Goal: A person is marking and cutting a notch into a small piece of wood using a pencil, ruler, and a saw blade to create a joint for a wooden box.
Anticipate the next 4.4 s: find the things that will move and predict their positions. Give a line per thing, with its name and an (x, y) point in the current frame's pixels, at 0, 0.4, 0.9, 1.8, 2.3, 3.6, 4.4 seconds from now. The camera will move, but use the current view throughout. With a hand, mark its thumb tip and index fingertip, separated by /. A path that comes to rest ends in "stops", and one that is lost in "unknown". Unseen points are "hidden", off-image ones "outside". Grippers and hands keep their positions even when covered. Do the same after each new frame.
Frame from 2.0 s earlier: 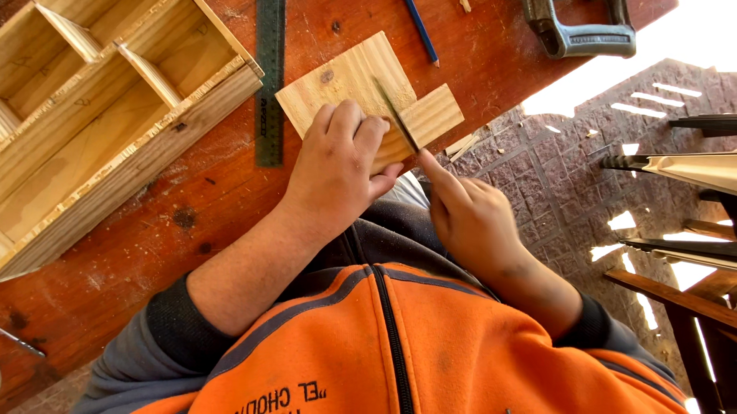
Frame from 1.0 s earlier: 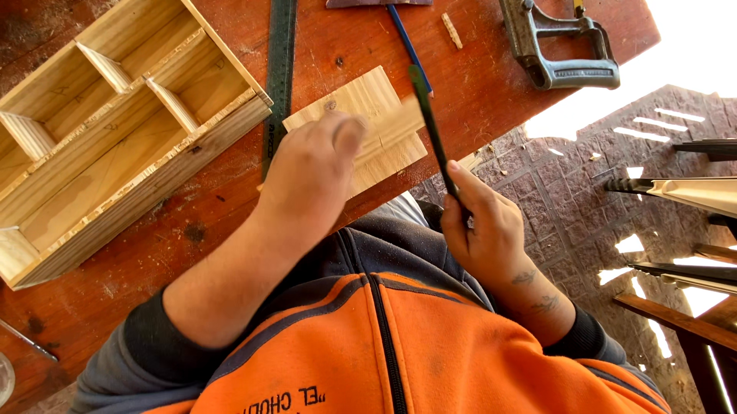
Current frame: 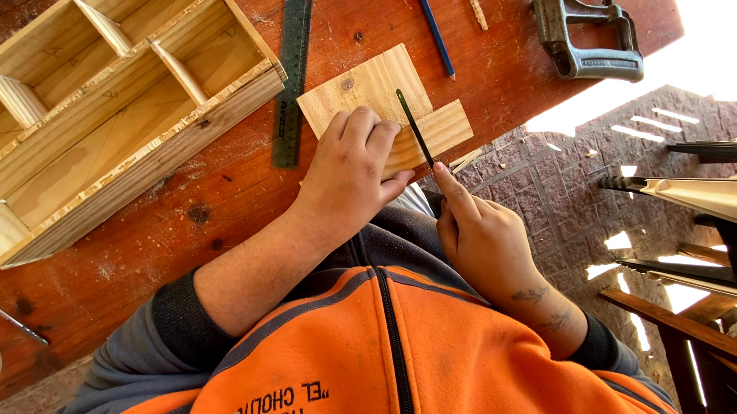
narrow wooden strip: (397, 152) (397, 151) (397, 148) (401, 153) (399, 150) (386, 137) (390, 139)
loose hacksaw blade: (444, 186) (441, 185) (436, 169) (441, 185) (458, 188) (436, 181) (431, 173)
left hand: (406, 174)/(397, 129) (404, 175)/(396, 132) (405, 171)/(395, 131) (407, 178)/(401, 135) (401, 180)/(395, 134) (401, 158)/(389, 115) (403, 159)/(390, 119)
right hand: (449, 205)/(432, 166) (447, 201)/(429, 166) (442, 186)/(424, 149) (449, 201)/(433, 163) (462, 199)/(451, 161) (442, 199)/(425, 153) (434, 192)/(419, 148)

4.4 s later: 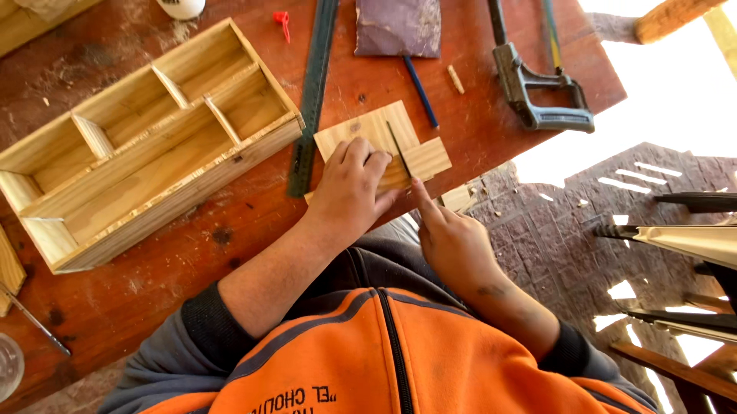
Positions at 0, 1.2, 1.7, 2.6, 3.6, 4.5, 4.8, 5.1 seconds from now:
narrow wooden strip: (387, 176) (389, 175) (388, 177) (389, 181) (391, 179) (385, 172) (377, 160) (385, 171)
loose hacksaw blade: (423, 205) (419, 193) (427, 203) (413, 182) (417, 184) (449, 187) (461, 188) (450, 189)
left hand: (398, 193)/(387, 160) (402, 194)/(385, 160) (401, 192)/(386, 160) (403, 199)/(389, 163) (408, 201)/(389, 167) (405, 164)/(406, 157) (384, 157)/(397, 140) (385, 169)/(395, 145)
right hand: (425, 221)/(411, 183) (426, 211)/(416, 171) (437, 227)/(423, 193) (417, 195)/(405, 161) (421, 200)/(408, 163) (443, 222)/(464, 184) (452, 227)/(479, 196) (447, 220)/(462, 184)

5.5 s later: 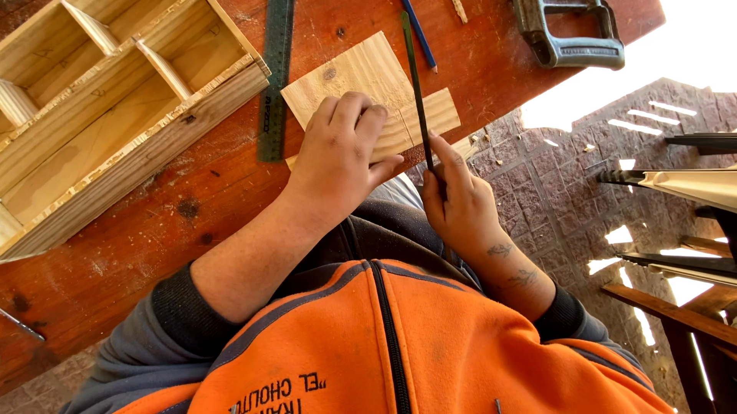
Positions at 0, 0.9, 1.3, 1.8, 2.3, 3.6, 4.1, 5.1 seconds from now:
narrow wooden strip: (382, 138) (388, 139) (391, 137) (393, 144) (371, 116) (376, 124) (379, 127) (380, 130)
loose hacksaw blade: (427, 149) (416, 132) (415, 127) (421, 138) (415, 134) (428, 162) (405, 125) (403, 124)
left hand: (403, 164)/(382, 116) (402, 158)/(383, 117) (403, 155)/(382, 117) (409, 159)/(386, 125) (397, 137)/(364, 105) (398, 150)/(375, 113) stops
right hand: (429, 175)/(432, 134) (424, 157)/(423, 117) (426, 162)/(413, 126) (431, 169)/(420, 131) (425, 165)/(415, 124) (447, 196)/(431, 155) (421, 161)/(402, 124) (417, 166)/(408, 122)

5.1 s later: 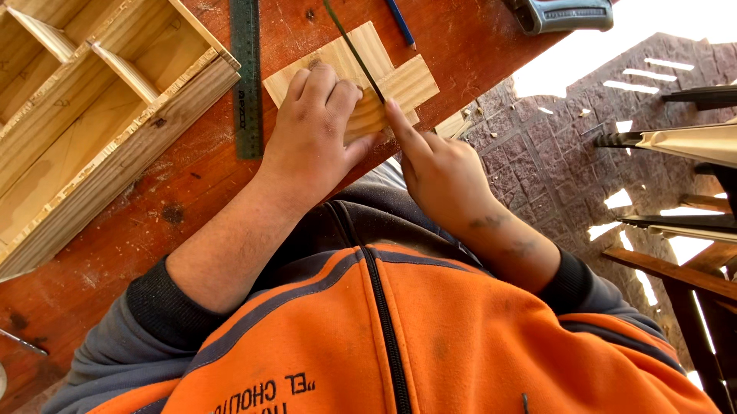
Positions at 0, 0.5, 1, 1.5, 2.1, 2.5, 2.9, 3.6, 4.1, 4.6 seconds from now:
loose hacksaw blade: (386, 106) (411, 147) (411, 137) (397, 124) (398, 123) (413, 139) (395, 109) (421, 152) (417, 142) (398, 111)
left hand: (377, 136)/(357, 100) (381, 138)/(355, 102) (378, 139)/(354, 98) (380, 145)/(360, 105) (378, 142)/(358, 99) (379, 142)/(356, 101) (391, 133)/(358, 101) (390, 138)/(360, 103) (397, 136)/(357, 103) (387, 138)/(362, 97)
right hand: (404, 149)/(391, 104) (431, 181)/(411, 142) (428, 173)/(403, 127) (416, 163)/(395, 115) (421, 164)/(397, 114) (429, 174)/(406, 125) (415, 145)/(392, 102) (441, 187)/(417, 142) (439, 175)/(415, 134) (416, 150)/(394, 110)

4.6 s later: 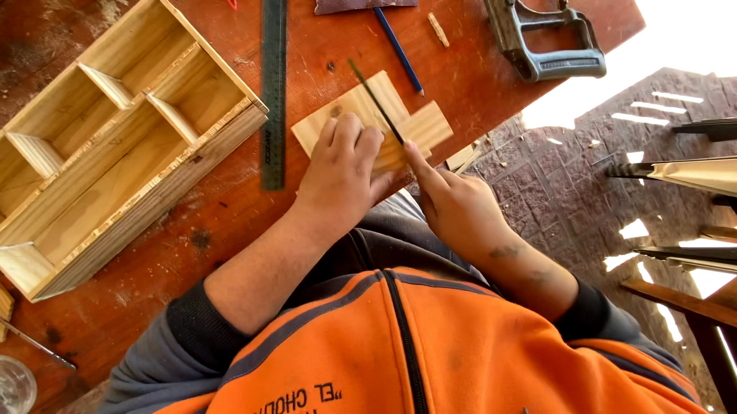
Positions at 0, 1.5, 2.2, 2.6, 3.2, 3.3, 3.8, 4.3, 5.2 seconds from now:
narrow wooden strip: (386, 152) (383, 157) (335, 127) (340, 124) (318, 144) (318, 142) (317, 144) (354, 148) (368, 143)
loose hacksaw blade: (408, 152) (431, 172) (442, 105) (410, 32) stops
metal-framed hacksaw: (537, 20) (537, 20) (537, 20) (537, 20) (537, 20) (537, 20) (537, 20) outside (489, 79)
left hand: (398, 177)/(376, 142) (406, 176)/(381, 140) (350, 124)/(339, 120) (341, 118)/(346, 116) (336, 150)/(317, 142) (338, 146)/(317, 138) (343, 144)/(320, 140) (370, 180)/(351, 126) (393, 165)/(366, 121)
right hand: (425, 187)/(405, 152) (442, 202)/(421, 168) (442, 126)/(422, 64) (426, 28)/outside (361, 129)/(369, 113) (357, 128)/(373, 109) (354, 132)/(373, 114) (523, 99)/(521, 47) (522, 247)/(519, 253)

